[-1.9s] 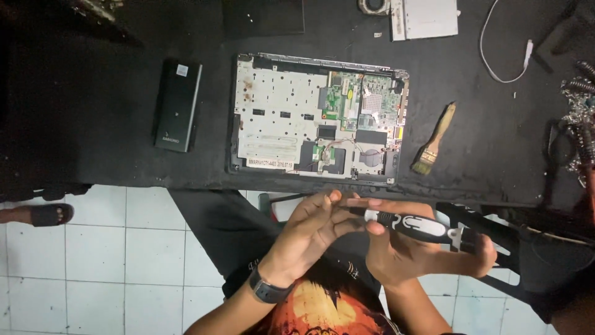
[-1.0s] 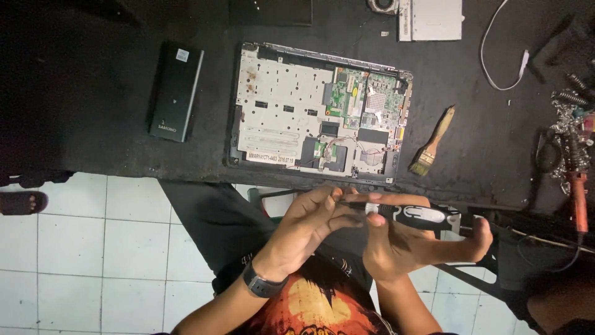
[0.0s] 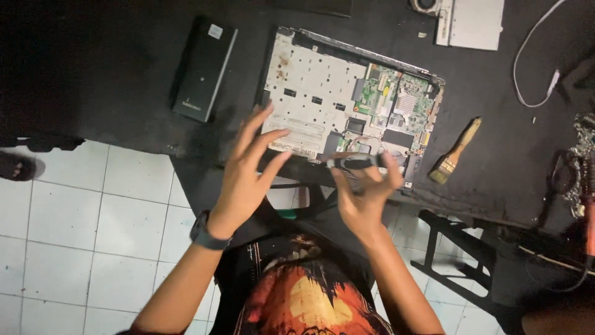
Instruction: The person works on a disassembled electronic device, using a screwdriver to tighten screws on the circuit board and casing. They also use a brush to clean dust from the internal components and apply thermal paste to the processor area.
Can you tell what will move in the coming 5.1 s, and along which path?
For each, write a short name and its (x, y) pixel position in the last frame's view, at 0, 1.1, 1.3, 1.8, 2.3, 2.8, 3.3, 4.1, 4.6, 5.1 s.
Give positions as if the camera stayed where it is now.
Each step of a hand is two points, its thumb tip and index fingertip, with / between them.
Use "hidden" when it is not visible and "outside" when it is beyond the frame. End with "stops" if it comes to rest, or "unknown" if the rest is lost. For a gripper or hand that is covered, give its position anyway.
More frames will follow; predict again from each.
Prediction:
black and white screwdriver: (358, 162) (318, 161) (312, 163) (314, 161) (311, 163) (316, 164) (310, 165) (318, 165) (353, 244) (347, 232)
left hand: (291, 151)/(290, 130) (300, 154)/(301, 136) (299, 153)/(300, 135) (300, 154)/(300, 136) (300, 154)/(301, 136) (301, 153)/(301, 136) (300, 153)/(300, 136) (302, 153)/(305, 135) (358, 111)/(361, 99) (420, 13)/outside
right hand: (340, 170)/(385, 156) (308, 170)/(321, 148) (308, 167)/(314, 155) (304, 166)/(316, 151) (313, 166)/(301, 152) (321, 169)/(321, 155) (312, 168)/(312, 158) (314, 169)/(315, 151) (365, 251)/(349, 231) (360, 239)/(346, 224)

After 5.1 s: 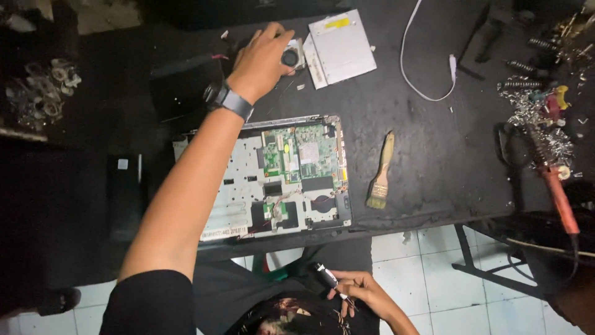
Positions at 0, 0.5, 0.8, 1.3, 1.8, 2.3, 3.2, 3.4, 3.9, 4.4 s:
black and white screwdriver: (328, 278) (331, 278) (336, 286) (421, 186) (405, 178) stops
small laptop cooling fan: (291, 57) (261, 49) (208, 132) (289, 252) (322, 239) (348, 205) (320, 207) stops
left hand: (290, 69)/(292, 32) (269, 47)/(263, 39) (195, 132)/(168, 122) (287, 263)/(281, 234) (314, 254)/(314, 224) (312, 207)/(320, 194) (301, 191)/(311, 189) (301, 193)/(313, 188) (302, 189)/(307, 188) (310, 184)/(313, 182)
right hand: (337, 285)/(324, 271) (339, 286)/(325, 271) (346, 295)/(332, 278) (415, 202)/(431, 178) (361, 235)/(362, 212) (361, 205)/(372, 183) (332, 205)/(333, 190) stops

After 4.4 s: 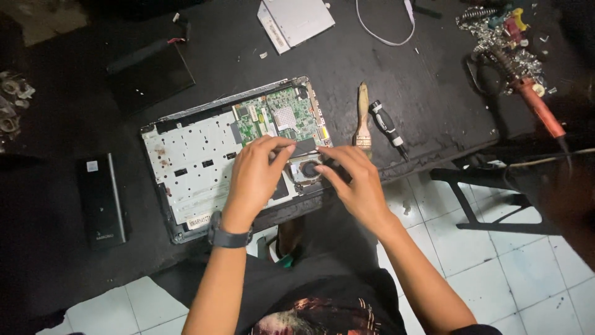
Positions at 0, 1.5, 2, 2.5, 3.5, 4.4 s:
left hand: (292, 147)/(295, 147) (290, 165)/(303, 155) (310, 179)/(304, 156) (303, 173)/(301, 157) (304, 158)/(313, 149) (303, 162)/(313, 152)
right hand: (317, 167)/(317, 149) (324, 164)/(320, 154) (319, 155)/(321, 153) (322, 152)/(328, 153) (319, 149)/(322, 145) (330, 149)/(328, 142)

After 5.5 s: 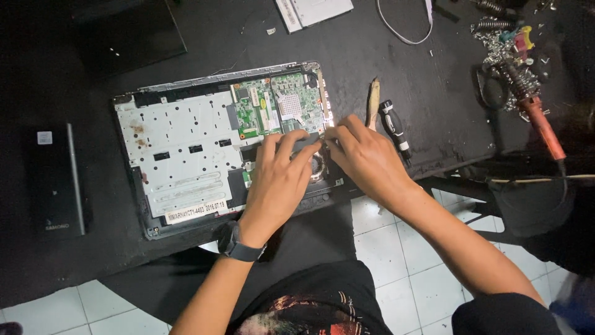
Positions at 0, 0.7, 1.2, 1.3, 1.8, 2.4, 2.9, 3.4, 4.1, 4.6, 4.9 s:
left hand: (305, 159)/(317, 150) (302, 160)/(315, 150) (302, 160)/(316, 149) (301, 160)/(317, 149) (302, 159)/(318, 147) (302, 159)/(317, 148) (304, 156)/(318, 144) (309, 153)/(310, 136) (311, 152)/(309, 139) (311, 153)/(309, 143) (311, 153)/(309, 146)
right hand: (337, 146)/(332, 137) (336, 145)/(336, 138) (334, 147)/(335, 138) (334, 146)/(334, 138) (334, 147)/(334, 137) (336, 143)/(334, 137) (336, 143)/(333, 136) (317, 239)/(315, 235) (308, 227)/(307, 225) stops

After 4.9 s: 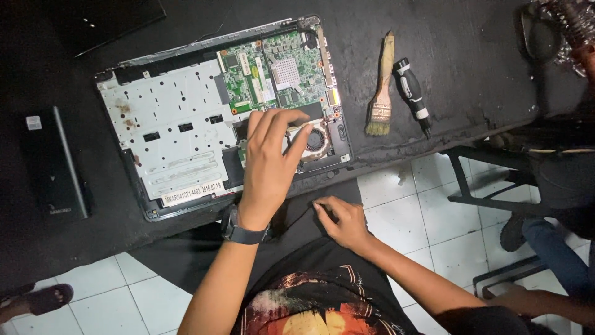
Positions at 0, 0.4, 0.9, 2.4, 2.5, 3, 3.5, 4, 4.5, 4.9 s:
right hand: (316, 205)/(315, 202) (316, 204)/(315, 202) (316, 205)/(316, 203) (339, 164)/(340, 139) (342, 149)/(345, 133) (330, 127)/(333, 125) (345, 126)/(343, 125) (343, 139)/(345, 137) (346, 145)/(349, 131) (340, 147)/(349, 132)

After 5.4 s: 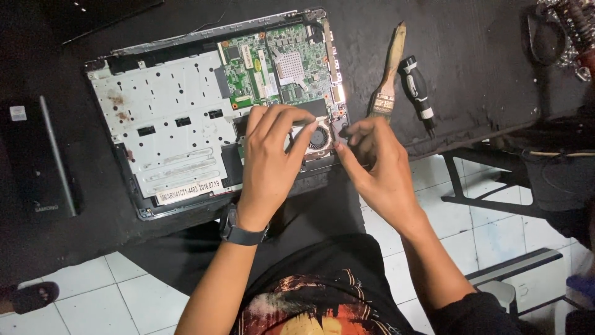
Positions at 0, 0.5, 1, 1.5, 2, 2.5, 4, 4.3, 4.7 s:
black and white screwdriver: (417, 92) (417, 92) (417, 92) (449, 64) outside outside (492, 261) (469, 279) (426, 268)
left hand: (316, 125)/(313, 122) (313, 123)/(312, 119) (267, 116)/(266, 111) (195, 258)/(198, 255) (217, 258)/(185, 267) (224, 248)/(191, 256) (351, 242)/(345, 233) (343, 251)/(334, 242) (329, 242)/(321, 232)
right hand: (342, 146)/(351, 132) (341, 147)/(351, 133) (421, 101)/(446, 72) (444, 85)/(474, 25) outside outside (456, 256)/(565, 265) (436, 273)/(524, 287) (378, 292)/(391, 237)

